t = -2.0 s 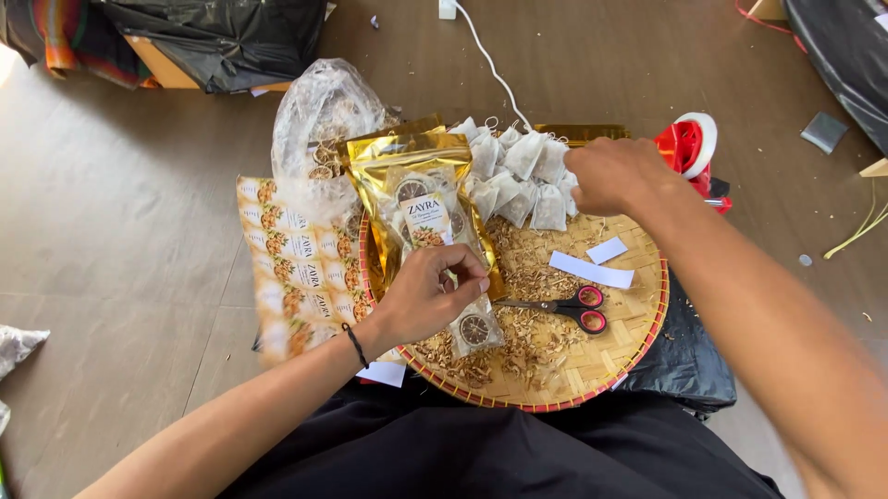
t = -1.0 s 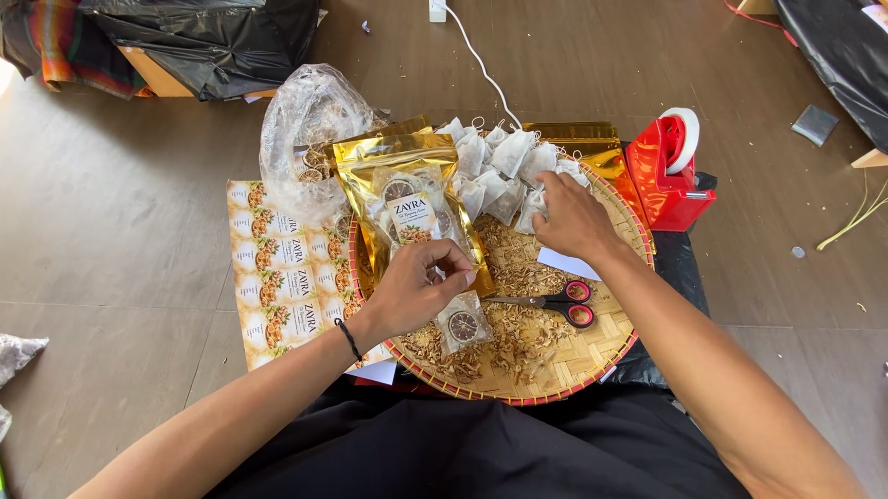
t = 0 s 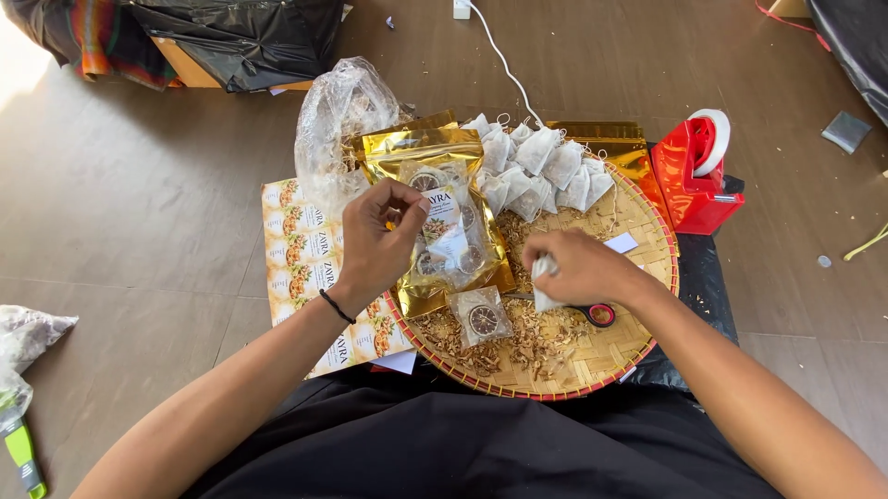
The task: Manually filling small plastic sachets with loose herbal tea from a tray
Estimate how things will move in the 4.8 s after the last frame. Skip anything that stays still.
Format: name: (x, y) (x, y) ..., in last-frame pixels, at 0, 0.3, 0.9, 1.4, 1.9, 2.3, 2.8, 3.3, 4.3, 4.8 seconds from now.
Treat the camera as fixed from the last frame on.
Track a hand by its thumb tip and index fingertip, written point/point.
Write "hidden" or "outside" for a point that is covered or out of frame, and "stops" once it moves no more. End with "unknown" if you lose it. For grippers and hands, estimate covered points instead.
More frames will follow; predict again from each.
white tea bag: (545, 284) (522, 326) (515, 324) (524, 321) stops
stack of clear plastic sachets: hidden hidden hidden hidden hidden hidden (701, 289) (695, 301) (683, 328) (683, 328)
left hand: (423, 202)/(426, 208) (421, 204)/(425, 210) (389, 186)/(391, 186) (416, 222)/(417, 221) (431, 239)/(437, 237) (437, 241)/(445, 238) stops
right hand: (547, 277)/(532, 275) (527, 314)/(513, 311) (514, 308)/(495, 301) (631, 212)/(621, 202) (686, 277)/(670, 249) (681, 266)/(667, 257) (710, 245)/(717, 248) (684, 278)/(679, 240) (720, 233)/(710, 230) (710, 236)/(704, 238)

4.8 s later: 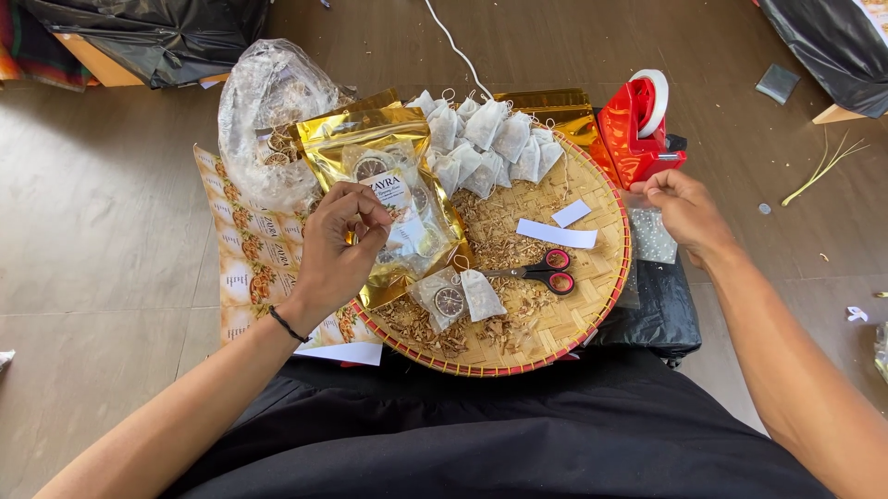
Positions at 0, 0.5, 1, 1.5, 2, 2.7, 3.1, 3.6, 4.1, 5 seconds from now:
small clear plastic sachet: (651, 231) (673, 200) (527, 219) (465, 263) (443, 266) (437, 245) (430, 254) (433, 249) (425, 240) (415, 233)
left hand: (378, 230)/(389, 231) (376, 233)/(388, 231) (437, 237)/(443, 222) (451, 236)/(453, 238) (444, 227)/(445, 231) (453, 268)/(461, 234) (438, 270)/(473, 229) (442, 272)/(471, 241) (435, 266)/(451, 246) (425, 253)/(435, 235)
right hand: (652, 194)/(646, 197) (708, 161)/(700, 160) (537, 170)/(526, 165) (469, 229)/(456, 204) (458, 244)/(440, 227) (456, 252)/(453, 258) (457, 270)/(446, 270) (457, 269)/(450, 273) (456, 263)/(431, 254) (488, 297)/(464, 273)

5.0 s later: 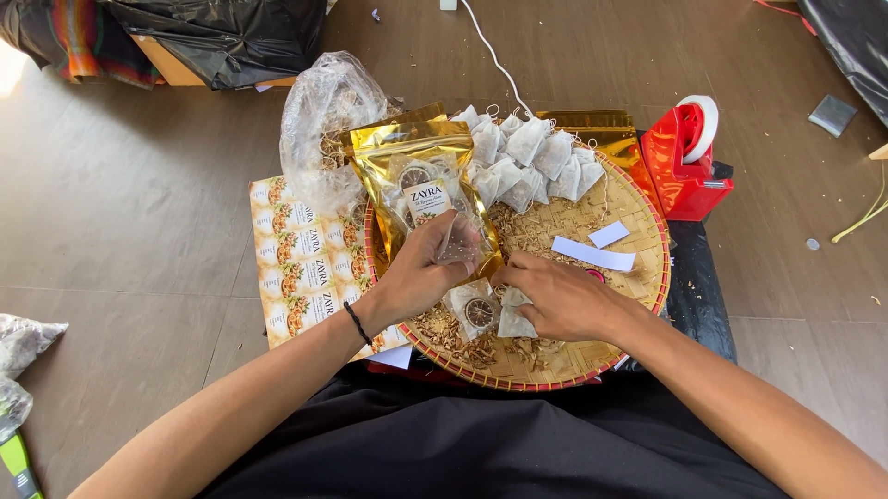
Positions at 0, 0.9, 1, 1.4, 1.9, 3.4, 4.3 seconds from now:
white tea bag: (516, 315) (483, 255) (484, 255) (480, 259) (475, 265) (478, 273) (494, 273)
small clear plastic sachet: (458, 241) (470, 265) (472, 267) (471, 268) (470, 271) (473, 276) (488, 277)
left hand: (467, 261)/(477, 244) (487, 280)/(495, 255) (485, 285)/(496, 256) (487, 287)/(500, 258) (488, 291)/(502, 263) (497, 292)/(505, 275) (507, 305)/(521, 261)
right hand: (524, 310)/(501, 284) (512, 257)/(498, 257) (511, 257)/(497, 256) (512, 263)/(494, 267) (505, 269)/(488, 273) (511, 282)/(485, 286) (526, 274)/(503, 276)

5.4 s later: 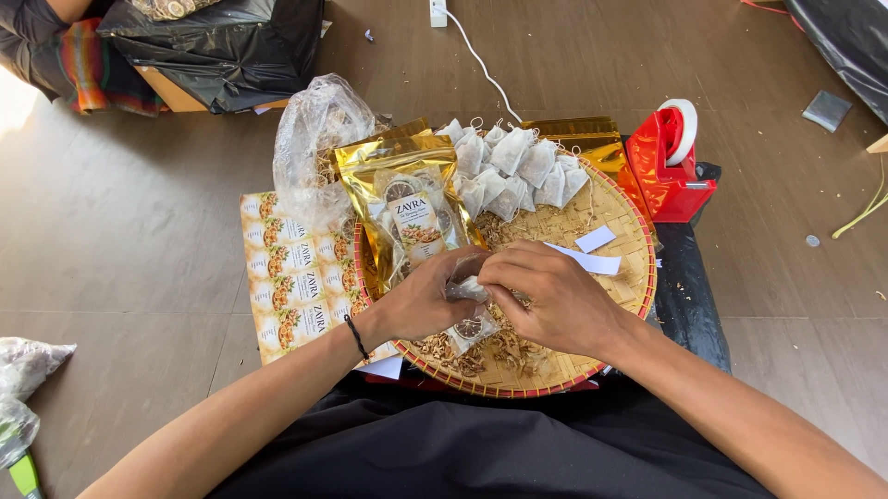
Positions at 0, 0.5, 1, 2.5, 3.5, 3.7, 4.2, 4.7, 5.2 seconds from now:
white tea bag: (469, 288) (455, 290) (454, 297) stops
small clear plastic sachet: (466, 286) (452, 285) (451, 290) stops
left hand: (480, 306)/(501, 268) (465, 303)/(486, 265) (465, 309)/(484, 275) (463, 312)/(480, 288) (459, 312)/(471, 293) stops
right hand: (492, 287)/(471, 287) (482, 285)/(451, 288) (477, 291)/(455, 296) (488, 286)/(462, 300) (492, 292)/(467, 297) (495, 294)/(468, 300) stops

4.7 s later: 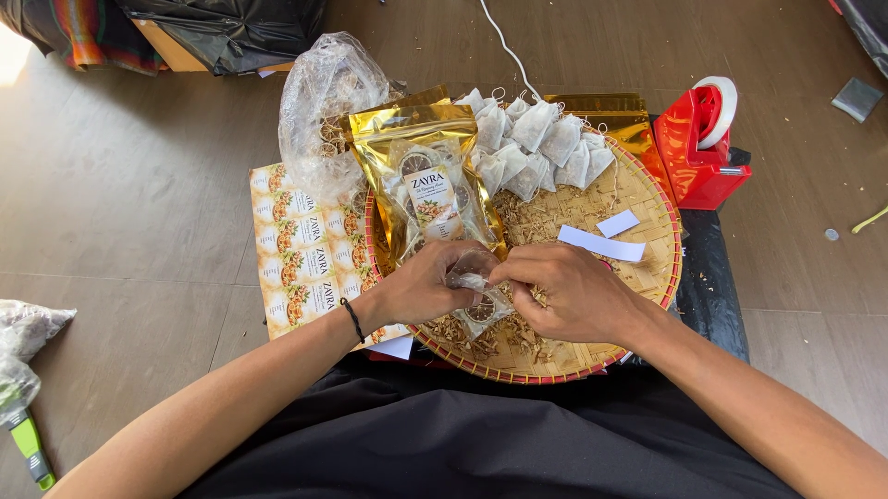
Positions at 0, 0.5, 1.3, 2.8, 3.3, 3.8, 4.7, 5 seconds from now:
white tea bag: (469, 281) (468, 283) (468, 282) (461, 265) (444, 234) (449, 235) (470, 263) (489, 252)
small clear plastic sachet: (470, 274) (470, 274) (469, 274) (462, 261) (444, 232) (450, 236) (470, 251) (478, 238)
left hand: (482, 294)/(498, 280) (478, 294)/(497, 280) (477, 295)/(498, 279) (470, 274)/(493, 249) (459, 244)/(469, 210) (460, 243)/(477, 205) (479, 278)/(503, 205) (400, 162)/(407, 129)
right hand: (519, 281)/(490, 288) (519, 283)/(490, 290) (518, 286)/(492, 292) (534, 268)/(513, 276) (524, 262)/(501, 257) (505, 273)/(493, 258) (489, 268)/(470, 257) (500, 261)/(490, 253)

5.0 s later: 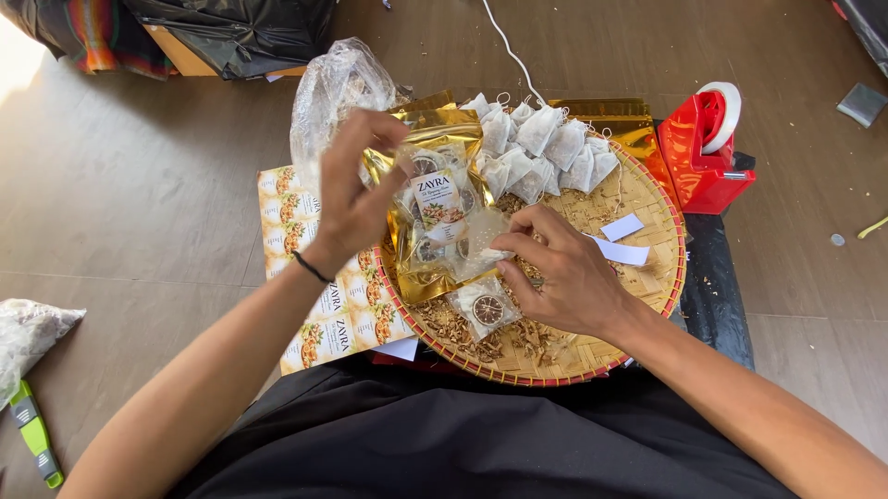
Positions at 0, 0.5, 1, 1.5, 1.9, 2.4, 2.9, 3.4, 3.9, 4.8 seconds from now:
left hand: (405, 166)/(413, 134) (327, 133)/(339, 120) (352, 188)/(345, 164) (355, 187)/(351, 169) (342, 183)/(334, 156) (342, 181)/(335, 150) (350, 176)/(347, 158) (348, 182)/(348, 150) (351, 185)/(348, 162) (366, 97)/(350, 87)

